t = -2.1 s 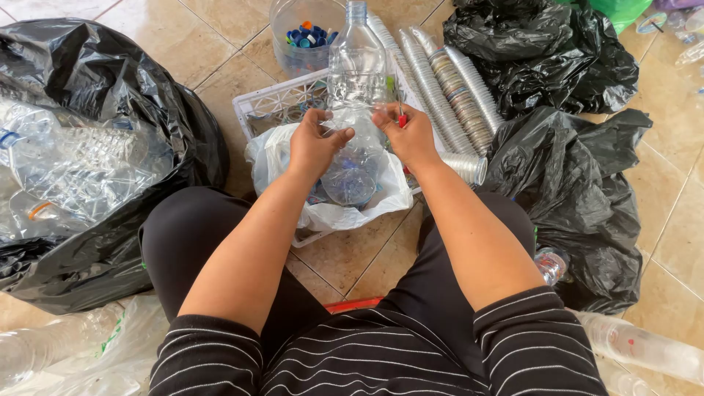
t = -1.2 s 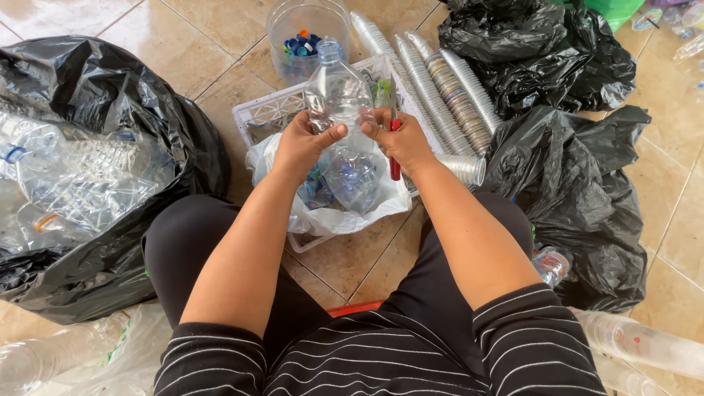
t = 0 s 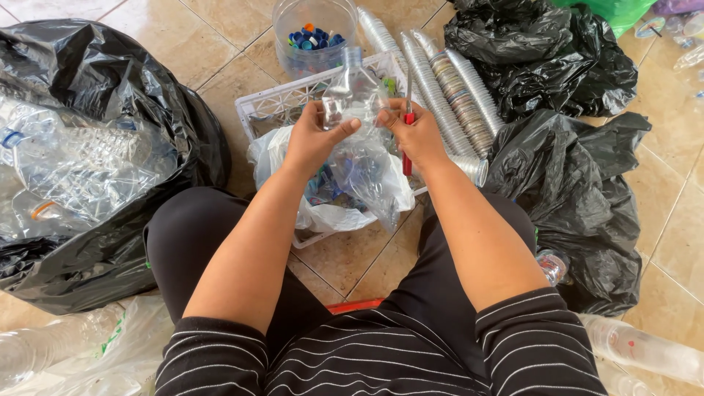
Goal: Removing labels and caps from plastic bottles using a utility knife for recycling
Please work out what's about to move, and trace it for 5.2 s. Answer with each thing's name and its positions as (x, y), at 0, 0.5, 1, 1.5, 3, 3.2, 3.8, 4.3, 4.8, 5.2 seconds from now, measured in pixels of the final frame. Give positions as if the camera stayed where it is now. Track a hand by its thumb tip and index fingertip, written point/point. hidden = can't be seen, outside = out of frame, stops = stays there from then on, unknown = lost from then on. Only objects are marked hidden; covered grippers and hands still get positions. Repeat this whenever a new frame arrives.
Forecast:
large clear plastic bottle: (360, 130) (361, 135) (363, 140) (353, 146) (359, 146) (360, 150) (352, 153) (360, 146) (369, 136) (355, 127)
red-handled utility knife: (409, 121) (410, 122) (401, 122) (400, 127) (405, 119) (402, 120) (392, 129) (398, 123) (407, 118) (401, 120)
left hand: (360, 121)/(336, 115) (360, 128)/(339, 127) (362, 132)/(345, 130) (358, 128)/(337, 103) (346, 114)/(340, 111) (344, 120)/(339, 117) (344, 130)/(335, 120) (335, 119)/(329, 118) (344, 128)/(336, 130) (328, 122)/(323, 123)
right hand: (378, 113)/(386, 107) (373, 122)/(379, 105) (367, 128)/(377, 113) (369, 118)/(372, 105) (369, 118)/(376, 111) (367, 124)/(377, 117) (359, 128)/(367, 124) (372, 124)/(378, 125) (383, 111)/(389, 115) (374, 124)/(381, 119)

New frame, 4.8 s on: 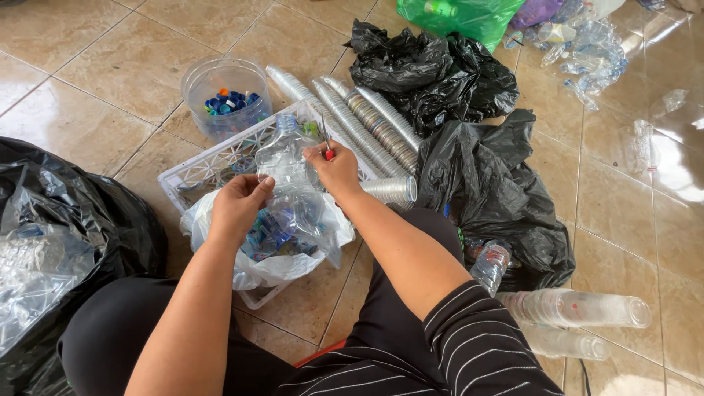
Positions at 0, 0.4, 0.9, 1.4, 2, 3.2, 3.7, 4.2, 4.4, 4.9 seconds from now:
large clear plastic bottle: (297, 178) (281, 174) (291, 168) (281, 159) (289, 152) (280, 153) (277, 147) outside outside outside
left hand: (269, 177)/(264, 180) (253, 174)/(250, 176) (261, 168)/(259, 170) (268, 169)/(262, 174) (278, 166)/(271, 170) (279, 163)/(274, 170) (272, 153)/(266, 159) (28, 150)/(9, 157) outside outside
right hand: (305, 153)/(311, 156) (298, 167)/(304, 161) (309, 156)/(312, 153) (299, 162)/(309, 153) (312, 161)/(319, 159) (312, 172)/(316, 163) (305, 166)/(312, 156) (309, 152)/(312, 150) stops

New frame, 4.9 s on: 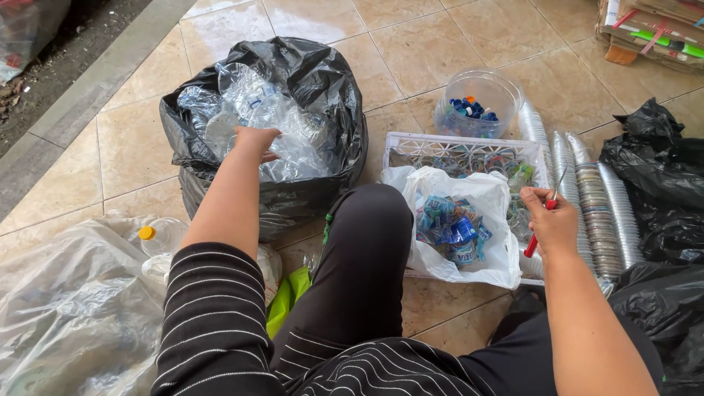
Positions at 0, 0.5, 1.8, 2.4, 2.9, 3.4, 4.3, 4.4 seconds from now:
large clear plastic bottle: (280, 126) (298, 120) (282, 117) hidden hidden hidden hidden hidden
red-handled utility knife: (550, 205) (546, 208) (544, 205) (530, 210) (528, 192) (702, 233) (607, 384) (603, 391)
left hand: (277, 134)/(234, 133) (303, 124)/(275, 135) (358, 96)/(357, 88) (291, 108)/(263, 108) (410, 128)/(410, 130) (433, 165)/(436, 150) (446, 186)/(450, 171) (440, 191)/(442, 177)
right hand: (526, 192)/(528, 194) (522, 194)/(526, 195) (520, 191)/(523, 192) (512, 202)/(510, 203) (517, 186)/(509, 186) (690, 214)/(665, 204) (606, 377)/(591, 382) (605, 381)/(589, 386)

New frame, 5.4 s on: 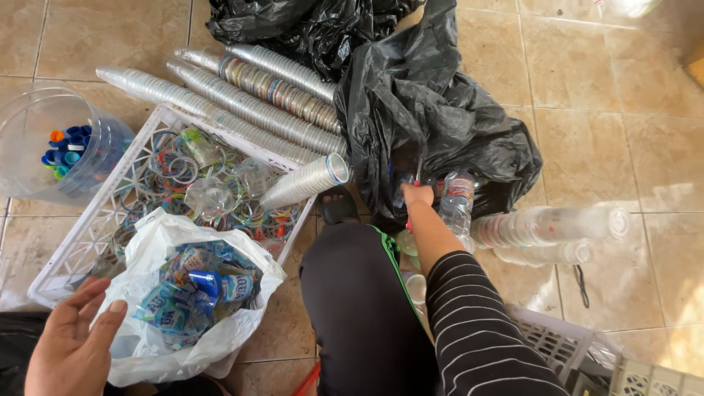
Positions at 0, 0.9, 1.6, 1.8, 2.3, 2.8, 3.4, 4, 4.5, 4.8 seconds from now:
red-handled utility knife: (416, 185) (321, 226) (211, 270) (209, 289) (188, 302) (197, 303) (207, 291) (179, 276) (162, 283) (194, 259)
small clear plastic bottle: (404, 187) (203, 214) (103, 285) (78, 291) (111, 283) (105, 288) (112, 285) (139, 290) (155, 291) (150, 293)
blue and white bottle label: hidden (239, 214) (103, 285) (67, 284) (99, 274) (93, 278) (91, 274) (99, 273) (111, 274) (112, 279)
left hand: (119, 309)/(105, 291) (148, 319)/(81, 307) (127, 306)/(72, 301) (98, 300)/(70, 294) (129, 289)/(94, 282) (121, 290)/(87, 286) (111, 284)/(87, 283) (118, 277)/(109, 282) (129, 280)/(124, 281) (137, 287)/(125, 284)
right hand: (404, 182)/(412, 192) (257, 204)/(262, 180) (150, 247)/(165, 250) (151, 265)/(154, 248) (139, 290)/(149, 286) (144, 292)/(158, 289) (160, 287)/(178, 283) (168, 291)/(168, 263) (157, 291)/(135, 271) (170, 250)/(151, 239)

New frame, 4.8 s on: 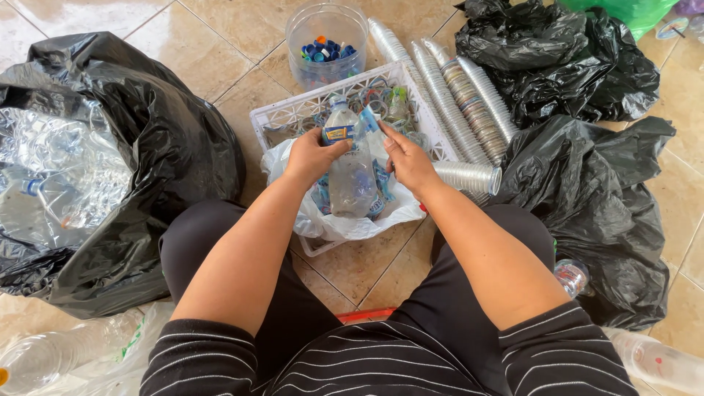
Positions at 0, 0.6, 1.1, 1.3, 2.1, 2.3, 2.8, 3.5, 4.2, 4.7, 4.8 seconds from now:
red-handled utility knife: (393, 156) (415, 132) (432, 122) (471, 112) (438, 124) (429, 128) (412, 142) (399, 143) (398, 143) (403, 147) (405, 145)
small clear plastic bottle: (348, 158) (363, 163) (370, 150) (401, 137) (383, 153) (371, 159) (371, 162) (366, 172) (362, 174) (362, 164) (362, 158)
blue and white bottle label: (341, 132) (360, 160) (356, 144) (347, 132) hidden hidden hidden hidden hidden hidden hidden
left hand: (352, 147)/(337, 143) (364, 176)/(355, 150) (351, 137)/(345, 136) (329, 133)/(325, 135) (388, 171)/(371, 138) (380, 165)/(366, 143) (376, 152)/(365, 131) (367, 150)/(356, 146) (364, 153)/(355, 146) (360, 136)/(349, 131) (368, 144)/(353, 124)
right hand: (388, 139)/(380, 125) (381, 136)/(393, 129) (399, 122)/(412, 118) (439, 103)/(451, 104) (403, 124)/(415, 118) (398, 124)/(408, 118) (378, 149)/(388, 137) (373, 150)/(385, 147) (370, 152)/(381, 145) (376, 149)/(384, 145) (378, 145)/(384, 144)

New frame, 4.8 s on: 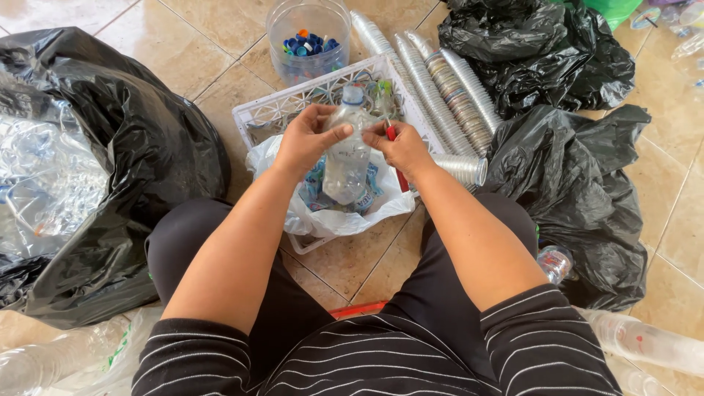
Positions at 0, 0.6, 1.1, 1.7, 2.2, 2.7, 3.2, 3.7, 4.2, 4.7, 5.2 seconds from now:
small clear plastic bottle: (348, 148) (357, 151) (359, 139) (354, 132) (348, 128) (348, 123) (359, 101) (359, 112) (353, 99) stops
left hand: (354, 134)/(338, 114) (360, 148)/(341, 142) (359, 147)/(345, 141) (356, 138)/(337, 137) (354, 139)/(344, 134) (354, 134)/(343, 130) (352, 135)/(341, 134) (355, 141)/(346, 147) (344, 138)/(342, 139) (358, 143)/(347, 144) (357, 144)/(350, 139)

